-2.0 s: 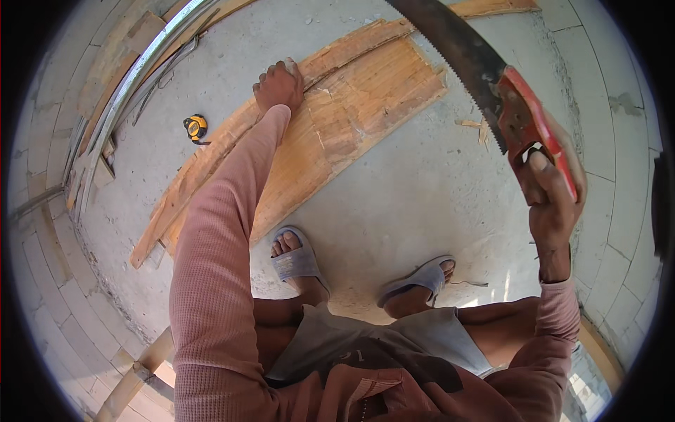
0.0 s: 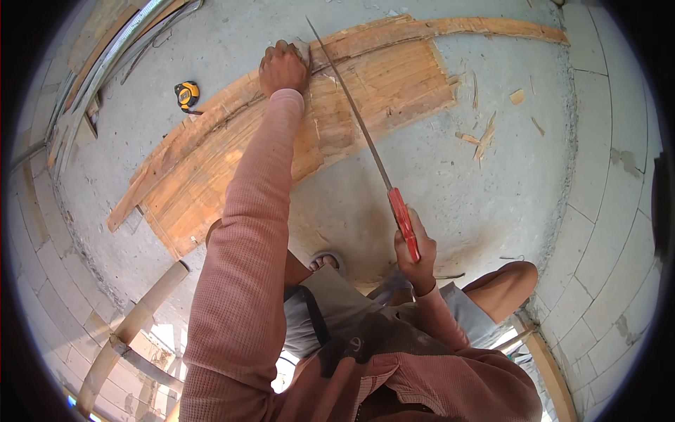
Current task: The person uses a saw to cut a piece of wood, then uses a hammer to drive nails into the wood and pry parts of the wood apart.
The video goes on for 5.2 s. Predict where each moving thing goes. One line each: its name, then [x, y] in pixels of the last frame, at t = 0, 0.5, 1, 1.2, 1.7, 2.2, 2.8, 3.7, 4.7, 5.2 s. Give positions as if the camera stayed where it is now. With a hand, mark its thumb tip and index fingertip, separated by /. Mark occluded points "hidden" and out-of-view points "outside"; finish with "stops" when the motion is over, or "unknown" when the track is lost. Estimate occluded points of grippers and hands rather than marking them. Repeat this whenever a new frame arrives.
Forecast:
hand saw with red handle: [373, 151] [376, 148] [359, 105] [353, 91] [358, 116] [374, 147] [375, 138] [378, 155] [381, 153] [377, 149]
right hand: [392, 205]/[399, 172] [395, 217]/[404, 187] [386, 185]/[392, 152] [383, 177]/[392, 144] [389, 202]/[397, 171] [397, 216]/[406, 185] [396, 210]/[403, 179] [397, 227]/[407, 195] [401, 221]/[409, 190] [399, 221]/[406, 191]

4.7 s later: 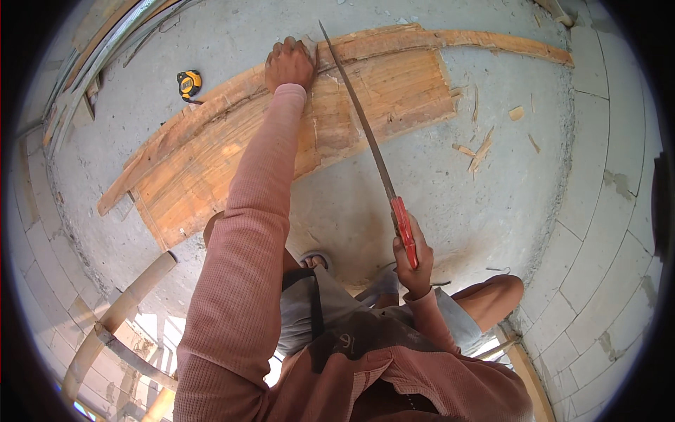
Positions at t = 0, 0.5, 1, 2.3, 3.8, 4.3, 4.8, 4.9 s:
hand saw with red handle: [378, 158] [373, 154] [375, 152] [360, 127] [363, 137] [365, 142] [371, 157] [376, 160]
right hand: [392, 226]/[402, 196] [390, 226]/[399, 197] [390, 225]/[400, 194] [378, 211]/[388, 180] [380, 218]/[392, 186] [381, 219]/[391, 189] [383, 224]/[395, 192] [389, 229]/[400, 198]

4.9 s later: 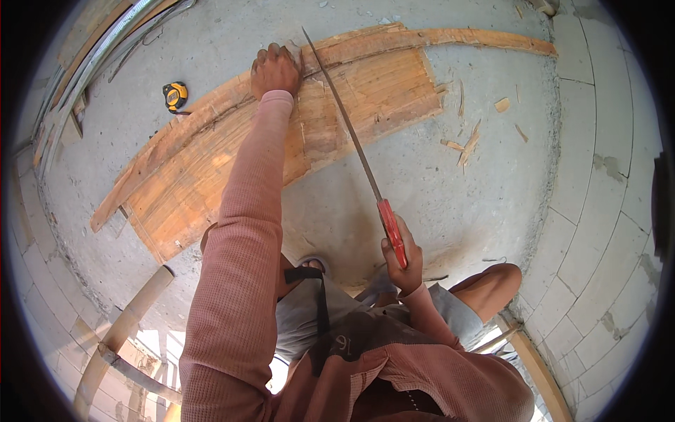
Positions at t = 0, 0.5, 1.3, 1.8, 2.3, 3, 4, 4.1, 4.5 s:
hand saw with red handle: [365, 161] [362, 154] [339, 116] [346, 136] [347, 132] [339, 99] [331, 82] [323, 56] [331, 82]
right hand: [383, 229]/[391, 198] [378, 223]/[386, 192] [365, 199]/[373, 166] [369, 215]/[376, 184] [370, 213]/[377, 180] [360, 175]/[369, 142] [353, 157]/[363, 123] [341, 131]/[352, 98] [354, 159]/[363, 126]

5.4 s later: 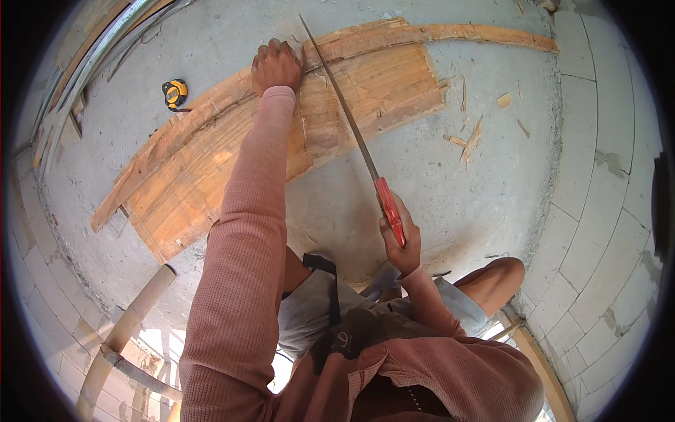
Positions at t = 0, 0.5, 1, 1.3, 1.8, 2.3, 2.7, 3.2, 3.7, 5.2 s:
hand saw with red handle: [361, 142] [358, 138] [356, 134] [337, 98] [340, 102] [337, 97] [326, 61] [325, 52] [327, 59] [333, 88]
right hand: [379, 211]/[387, 179] [376, 205]/[385, 173] [373, 202]/[383, 170] [359, 185]/[369, 152] [362, 187]/[372, 156] [359, 180]/[369, 149] [347, 139]/[358, 108] [346, 125]/[356, 95] [345, 133]/[356, 104] [362, 149]/[367, 127]

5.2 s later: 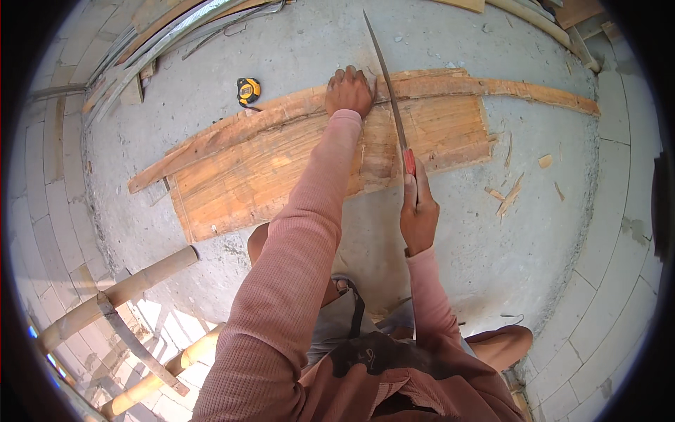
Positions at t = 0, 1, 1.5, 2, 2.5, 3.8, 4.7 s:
hand saw with red handle: [399, 123] [401, 133] [409, 154] [417, 197] [415, 181] [421, 127] [428, 129]
right hand: [415, 185]/[423, 165] [415, 195]/[419, 178] [413, 210]/[422, 192] [418, 262]/[425, 246] [416, 237]/[425, 221] [413, 176]/[420, 162] [414, 170]/[422, 155]

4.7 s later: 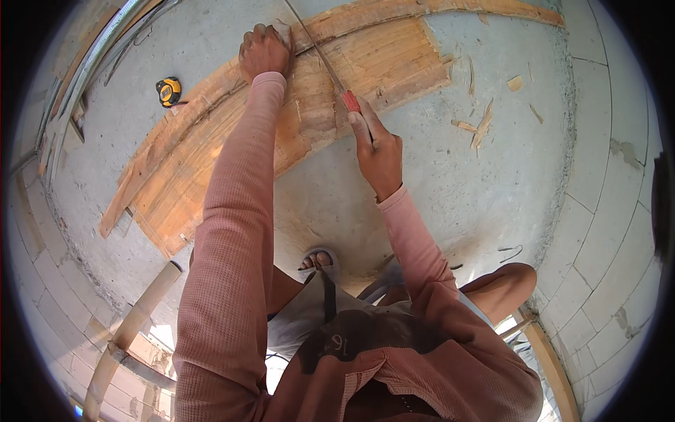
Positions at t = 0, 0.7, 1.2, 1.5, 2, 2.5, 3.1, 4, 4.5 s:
hand saw with red handle: [332, 72] [359, 84] [376, 35] [491, 91] [490, 149] [466, 165] stops
wide orange-brown plywood sheet: [285, 119] [285, 119] [285, 119] [285, 119] [285, 119] [234, 152] [188, 87] [535, 159] [521, 141]
long narrow wooden batten: [185, 118] [185, 118] [185, 118] [185, 118] [185, 118] [185, 118] [185, 118] [223, 118] [297, 206]
left hand: [291, 33]/[272, 38] [285, 31]/[267, 36] [267, 28]/[257, 32] [271, 17]/[259, 33] [199, 152]/[203, 142] [198, 224]/[214, 216] [156, 213]/[156, 197] [196, 155]/[183, 121] [312, 229]/[310, 192]
right hand: [354, 121]/[360, 101] [390, 140]/[393, 121] [335, 146]/[346, 105] [488, 161]/[501, 135] [482, 209]/[491, 192] [369, 145]/[343, 125] [281, 67]/[235, 45] [557, 214]/[567, 202] [542, 206]/[550, 196]

